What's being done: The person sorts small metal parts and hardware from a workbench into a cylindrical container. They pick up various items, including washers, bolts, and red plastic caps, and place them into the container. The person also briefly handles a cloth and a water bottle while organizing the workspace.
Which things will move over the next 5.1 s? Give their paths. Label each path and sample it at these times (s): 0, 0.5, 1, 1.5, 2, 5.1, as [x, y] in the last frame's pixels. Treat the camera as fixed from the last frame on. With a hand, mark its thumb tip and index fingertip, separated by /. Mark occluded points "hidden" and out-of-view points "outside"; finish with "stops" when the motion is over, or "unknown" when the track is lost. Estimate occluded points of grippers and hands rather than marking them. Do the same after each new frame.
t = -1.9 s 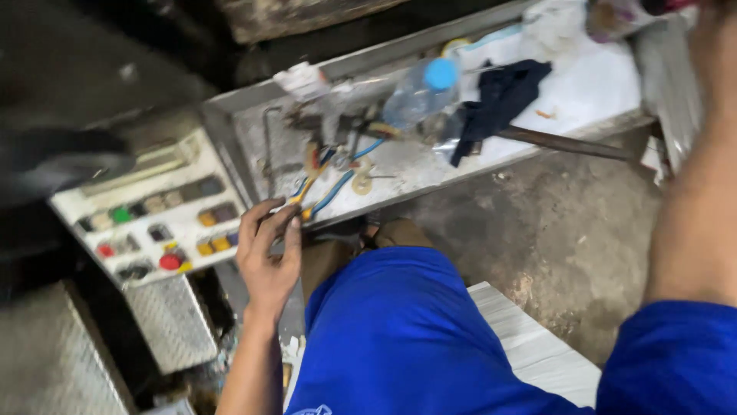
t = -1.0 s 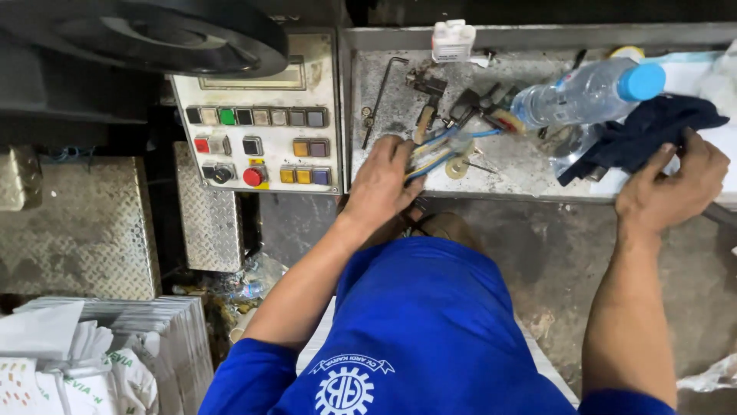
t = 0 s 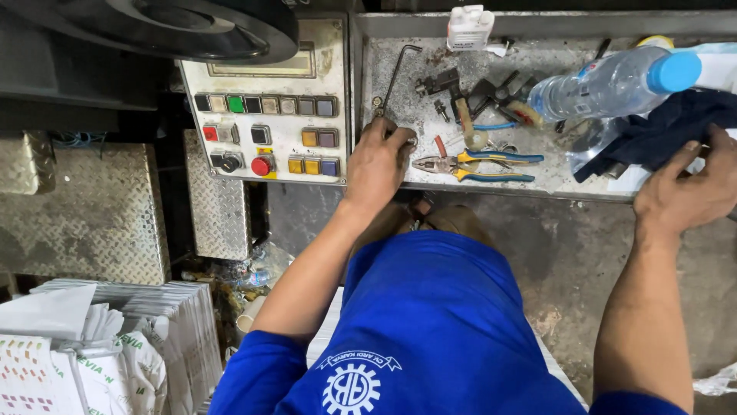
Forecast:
silver washer: [411, 143] [416, 148] [414, 148] [415, 151] [400, 156] [249, 128]
left hand: [406, 146]/[408, 134] [409, 154]/[409, 141] [408, 158]/[406, 143] [408, 161]/[410, 142] [408, 159]/[405, 135] [245, 127]/[250, 114]
right hand: [691, 148]/[712, 128] [698, 142]/[717, 123] [703, 145]/[719, 122] [697, 146]/[717, 127] [675, 184]/[698, 169] unknown

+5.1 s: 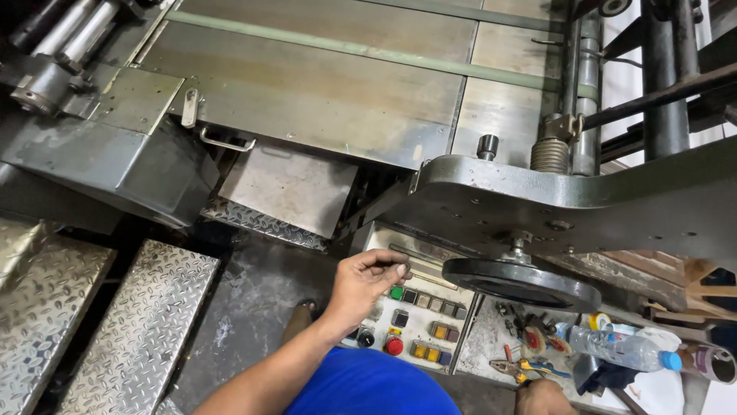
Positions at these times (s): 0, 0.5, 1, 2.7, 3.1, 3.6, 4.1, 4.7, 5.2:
silver washer: [408, 271] [409, 254] [406, 253] hidden hidden hidden hidden hidden hidden
left hand: [404, 269]/[403, 258] [402, 262]/[406, 246] [400, 258]/[399, 246] [408, 268]/[408, 259] [403, 268]/[404, 261] [427, 291]/[427, 286] [408, 291]/[406, 283] [409, 297]/[411, 288] [408, 305]/[397, 288]

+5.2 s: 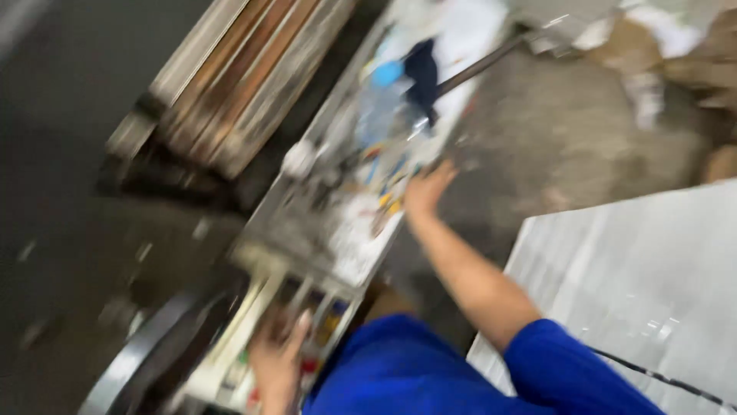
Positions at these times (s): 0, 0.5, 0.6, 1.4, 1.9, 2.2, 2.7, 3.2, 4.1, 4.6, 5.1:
silver washer: hidden hidden hidden hidden [316, 276] [322, 261] [330, 258] [331, 263] [333, 264] [337, 268] [340, 279]
small brass nut: [325, 235] [325, 235] [325, 235] [309, 245] [332, 243] [333, 246] [331, 252] [327, 260] [333, 257] [331, 247] hidden
left hand: [304, 323]/[292, 318] [323, 322]/[318, 310] [323, 322]/[319, 314] [321, 316]/[313, 309] [321, 285]/[307, 276] [327, 270]/[313, 261] [331, 266]/[325, 259] [331, 267]/[329, 264] [330, 271]/[329, 265] [339, 278]/[330, 270] [345, 289]/[335, 281]
right hand: [426, 169]/[445, 155] [433, 154]/[449, 136] [435, 153]/[453, 136] [305, 252]/[305, 244] [334, 248]/[322, 237] [337, 249]/[323, 236] [328, 248]/[326, 247] [327, 262]/[319, 258] [332, 264]/[324, 255] [333, 253]/[323, 246] [304, 248]/[302, 246]

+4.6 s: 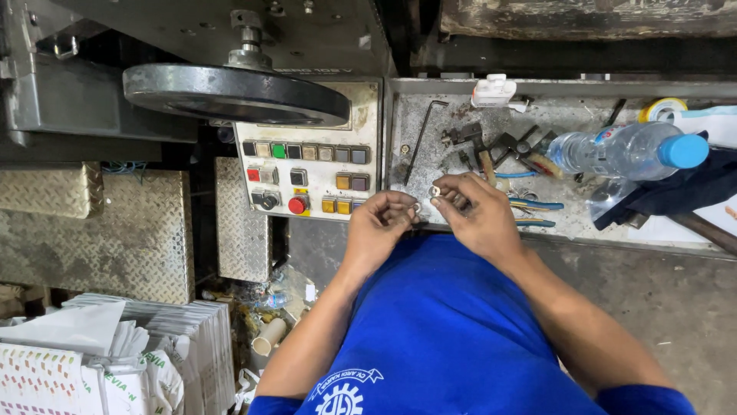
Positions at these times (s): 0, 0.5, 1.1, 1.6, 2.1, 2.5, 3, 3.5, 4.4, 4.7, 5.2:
silver washer: [417, 207] [405, 214] [396, 208] [410, 200] [408, 204] [406, 211] [407, 211] [407, 212] [394, 207] stops
small brass nut: [435, 191] hidden hidden [435, 171] stops
small brass nut: [405, 149] [399, 147] [412, 184] [420, 202] [412, 205] [414, 210] [422, 208] [430, 210] [443, 178] [441, 170] [438, 173]
left hand: [410, 216]/[411, 202] [400, 224]/[401, 210] [392, 212]/[390, 200] [403, 206]/[403, 193] [406, 210]/[401, 199] [400, 209]/[399, 201] [399, 211]/[401, 202] [400, 212]/[399, 203] [389, 207]/[390, 199] [383, 203]/[386, 195] [380, 205]/[386, 199]
right hand: [434, 200]/[437, 187] [413, 160]/[412, 156] [420, 188]/[422, 172] [428, 204]/[427, 187] [416, 216]/[413, 197] [412, 218]/[411, 203] [414, 219]/[418, 203] [417, 220]/[419, 205] [437, 192]/[438, 175] [444, 178]/[446, 159] [442, 176]/[446, 172]

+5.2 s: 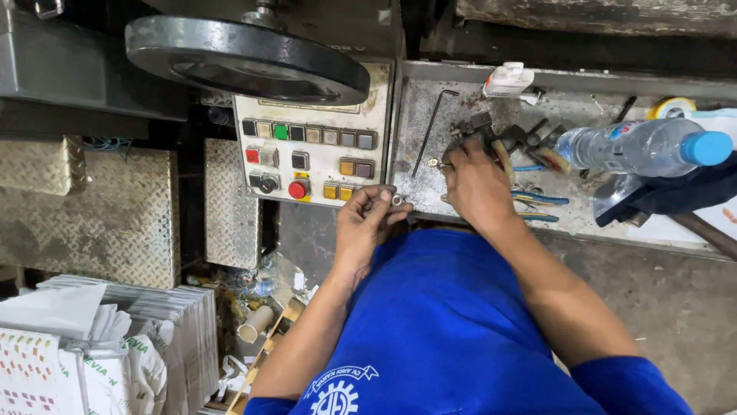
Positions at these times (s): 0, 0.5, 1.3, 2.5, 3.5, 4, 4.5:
dark navy cloth: [675, 193] [675, 193] [675, 193] [736, 228] [483, 201] [476, 201] [480, 213]
left hand: [384, 194]/[390, 189] [398, 203]/[399, 192] [399, 204]/[402, 193] [479, 228]/[486, 213] [470, 200]/[492, 183] [449, 214]/[464, 191] [443, 230]/[442, 214]
right hand: [446, 168]/[450, 165] [447, 179]/[447, 172] [444, 189]/[442, 171] outside [460, 218]/[470, 157] [465, 220]/[461, 169] [496, 206]/[487, 192]

